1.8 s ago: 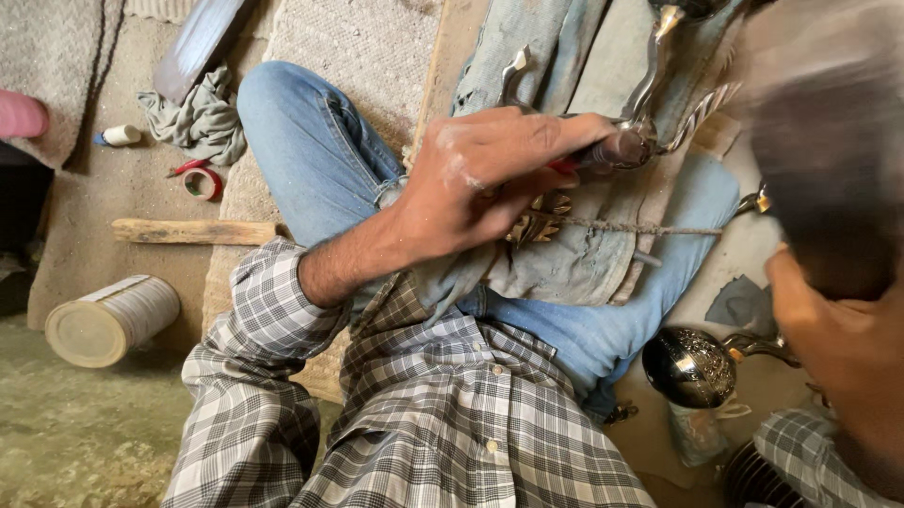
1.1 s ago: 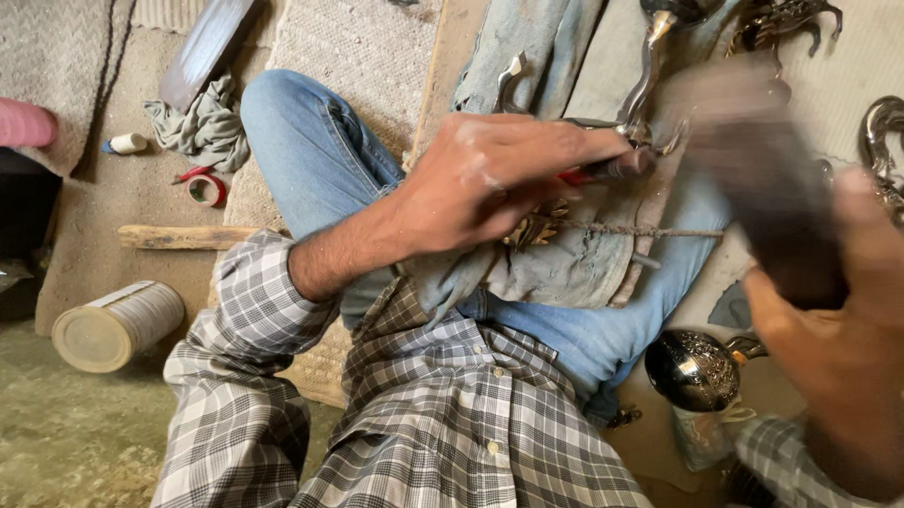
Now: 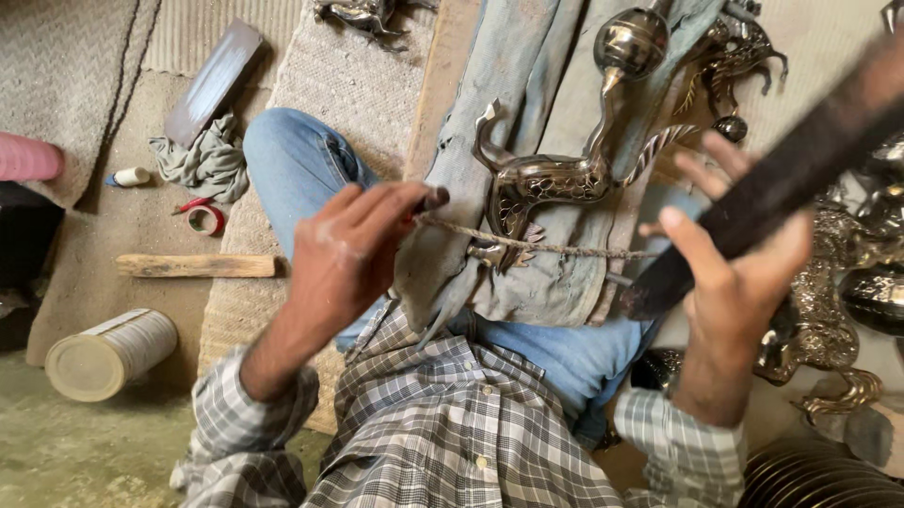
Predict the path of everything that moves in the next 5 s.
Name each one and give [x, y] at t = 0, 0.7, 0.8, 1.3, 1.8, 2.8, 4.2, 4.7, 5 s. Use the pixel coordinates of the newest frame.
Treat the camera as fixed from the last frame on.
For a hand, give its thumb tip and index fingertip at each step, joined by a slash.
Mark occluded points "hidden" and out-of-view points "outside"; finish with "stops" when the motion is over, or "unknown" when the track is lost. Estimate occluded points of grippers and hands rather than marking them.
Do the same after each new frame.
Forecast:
dark wooden mallet stick: [777, 176] [615, 121] [593, 130] [568, 224] [652, 257] [767, 311] [835, 206] [756, 127] [745, 125]
metal chisel with red band: [424, 203] [483, 224] [490, 224] [448, 208] [403, 192] [460, 176] [536, 131] [525, 138] [511, 129]
small metal horse figurine on a ball: [548, 179] [548, 179] [533, 209] [493, 235] [512, 219] stops
left hand: [413, 218]/[428, 185] [444, 247]/[471, 211] [459, 256]/[480, 211] [403, 234]/[442, 186] [399, 208]/[403, 178] [438, 182]/[455, 154] [539, 162]/[545, 78] [529, 166]/[534, 89] [521, 158]/[516, 87]
right hand: [683, 211]/[745, 152] [616, 208]/[640, 151] [608, 212]/[634, 152] [550, 302]/[577, 254] [594, 305]/[631, 273] [667, 288]/[714, 283] [754, 219]/[774, 228] [783, 229]/[782, 203] [849, 200]/[861, 203]

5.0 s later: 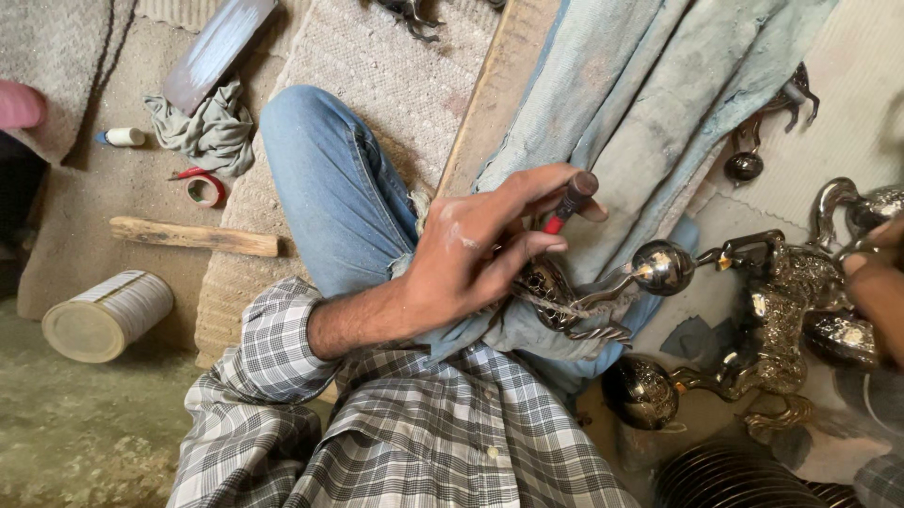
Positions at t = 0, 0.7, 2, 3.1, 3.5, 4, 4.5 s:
dark wooden mallet stick: [781, 193] [756, 203] [744, 197] [875, 270] [852, 274] [734, 322] [719, 349]
metal chisel with red band: [561, 216] [555, 225] [531, 234] [584, 236] [593, 253] [588, 276] [600, 276]
left hand: [564, 240]/[576, 181] [558, 247]/[565, 182] [541, 249]/[528, 214] [572, 252]/[611, 210] [578, 253]/[627, 237] [542, 244]/[620, 266] [579, 282]/[637, 276]
right hand: [854, 261]/[864, 266] [779, 269]/[777, 196] [798, 266]/[776, 221] [800, 322]/[833, 292] [747, 331]/[765, 298] [763, 355]/[795, 345] [708, 353]/[754, 349]

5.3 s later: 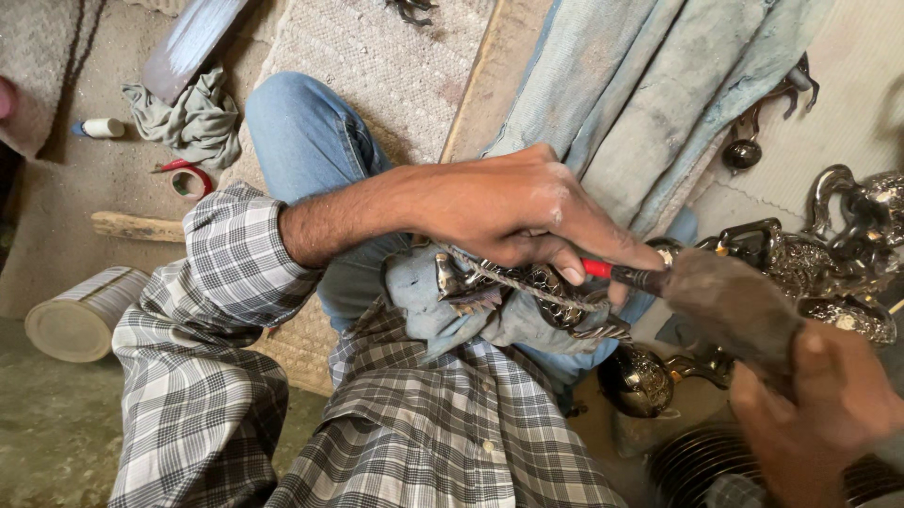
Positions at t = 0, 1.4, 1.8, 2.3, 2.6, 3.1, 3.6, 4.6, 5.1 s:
dark wooden mallet stick: [737, 317] [745, 202] [856, 273] [749, 233] [751, 230] [783, 259] [809, 309] [832, 269] [808, 216]
metal chisel with red band: [607, 271] [567, 224] [565, 229] [570, 244] [595, 237] [607, 257] [608, 273] [569, 250] [564, 228]
left hand: [570, 253]/[649, 259] [570, 242]/[580, 185] [567, 250]/[579, 201] [566, 250]/[585, 222] [583, 246]/[623, 211] [582, 256]/[642, 238] [555, 250]/[641, 255] [562, 257]/[595, 226] [568, 262]/[577, 199]
right hand: [757, 358]/[798, 338] [768, 272]/[813, 190] [799, 281]/[819, 281] [742, 294]/[748, 254] [743, 299]/[791, 208] [716, 328]/[776, 258] [715, 332]/[757, 314] [777, 312]/[801, 290] [780, 314]/[805, 274]

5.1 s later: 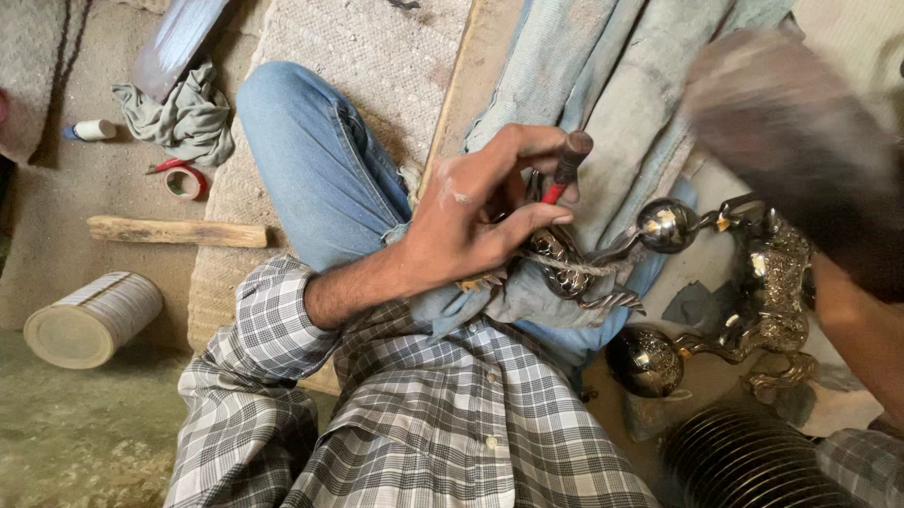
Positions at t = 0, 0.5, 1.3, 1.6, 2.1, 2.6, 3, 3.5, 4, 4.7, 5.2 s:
dark wooden mallet stick: [805, 162] outside outside outside [774, 317] [773, 350] [679, 377] [682, 500] stops
metal chisel with red band: [559, 183] [564, 195] [600, 211] [613, 235] [607, 260] [606, 282] [405, 156] [414, 187] [412, 218] [409, 259] hidden
small metal horse figurine on a ball: [551, 257] [551, 257] [551, 257] [551, 257] [551, 257] [551, 257] [551, 257] [551, 257] [551, 257] [560, 232] [668, 349]
thin grey rope: [565, 265] [565, 265] [565, 265] [565, 265] [565, 265] [565, 265] [565, 265] [585, 268] [624, 281] hidden hidden
left hand: [565, 219]/[571, 151] [567, 219]/[576, 164] [569, 209]/[621, 186] [594, 239]/[652, 217] [564, 230]/[634, 252] [581, 249]/[671, 279] [410, 168]/[426, 148] [428, 206]/[424, 185] [417, 201]/[420, 182] [454, 262]/[443, 255] [537, 358]/[567, 329]
right hand: [782, 268]/[805, 224] [786, 265]/[811, 197] [771, 273]/[815, 186] [748, 302]/[805, 242] [745, 336]/[763, 315] [709, 334]/[761, 325] [603, 337]/[628, 323] [651, 267]/[698, 230] [758, 176]/[739, 180] [566, 233]/[571, 174] [702, 337]/[736, 248]

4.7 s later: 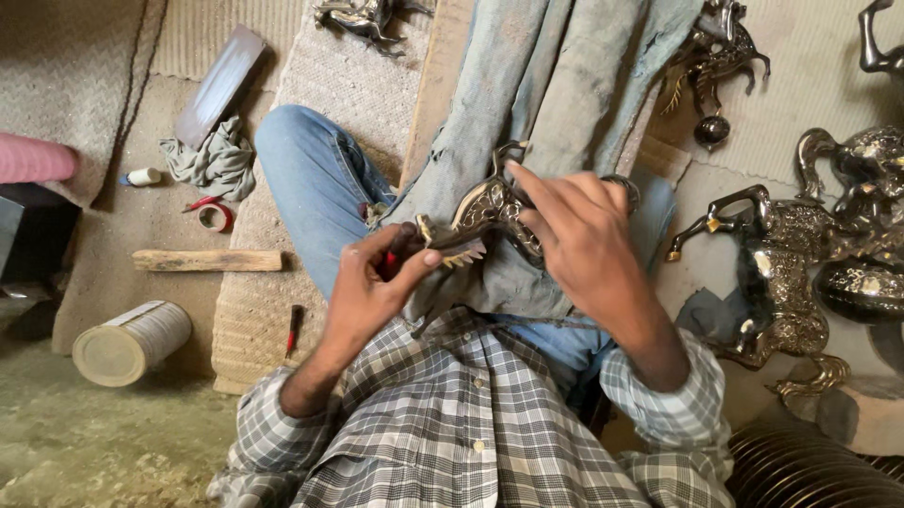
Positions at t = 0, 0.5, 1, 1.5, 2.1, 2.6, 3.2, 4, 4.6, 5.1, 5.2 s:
metal chisel with red band: [391, 258] hidden hidden hidden hidden hidden [334, 280] hidden hidden hidden hidden
small metal horse figurine on a ball: [506, 212] [571, 277] [567, 246] [526, 229] [508, 226] [492, 228] [430, 214] [449, 222] stops
thin grey rope: hidden hidden hidden hidden hidden hidden hidden hidden [463, 376] [430, 377] [429, 367]
left hand: [430, 257]/[423, 255] [495, 325]/[518, 296] [559, 359]/[581, 343] [426, 227]/[434, 197] [447, 192]/[455, 154] [407, 235]/[410, 227] [379, 258]/[373, 253] [375, 304]/[390, 262] [435, 357]/[436, 346] [401, 307]/[386, 270] [415, 286]/[398, 289]
right hand: [520, 219]/[517, 166] [622, 282]/[645, 204] [642, 297]/[655, 262] [600, 225]/[598, 204] [567, 259]/[563, 248] [584, 261]/[551, 274] [524, 294]/[532, 245] [499, 307]/[499, 287] [504, 382]/[486, 371] [483, 271]/[488, 245] [480, 271]/[487, 250]

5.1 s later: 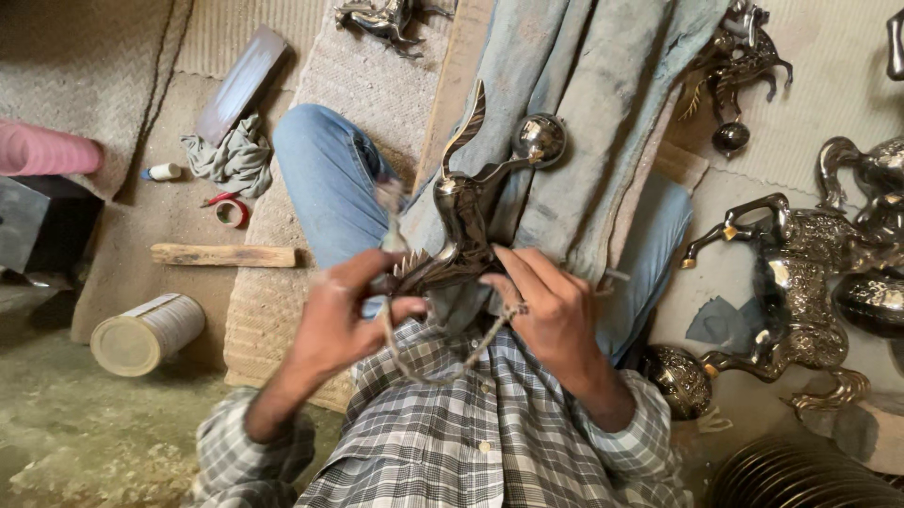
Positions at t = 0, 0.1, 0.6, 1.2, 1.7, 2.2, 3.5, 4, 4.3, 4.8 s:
dark wooden mallet stick: [599, 378] [599, 378] [599, 378] [599, 378] [599, 378] [599, 378] [729, 328] [793, 287] [816, 273] [779, 246]
metal chisel with red band: hidden hidden [420, 222] [395, 210] [403, 238] [407, 251] [603, 199] [618, 230] [620, 229] [616, 255]
small metal horse figurine on a ball: [462, 223] [461, 225] [507, 209] [514, 216] stops
thin grey rope: [441, 377] [441, 368] [441, 328] [526, 249] [540, 237] [542, 246] [520, 248] stops
left hand: [412, 307]/[398, 270] [427, 287]/[409, 289] [433, 200]/[423, 198] [403, 219]/[396, 210] [404, 241]/[400, 230] [404, 244]/[406, 240] [597, 219]/[643, 169] [591, 240]/[667, 211] [594, 247]/[666, 210] [584, 253]/[669, 251]
right hand: [494, 273]/[499, 248] [492, 273]/[499, 253] [504, 280]/[521, 255] [663, 259]/[669, 255] [728, 173]/[712, 160] [703, 240]/[723, 223] [713, 397]/[744, 359] [660, 387]/[738, 368] [684, 377]/[826, 407] [655, 356]/[766, 357]

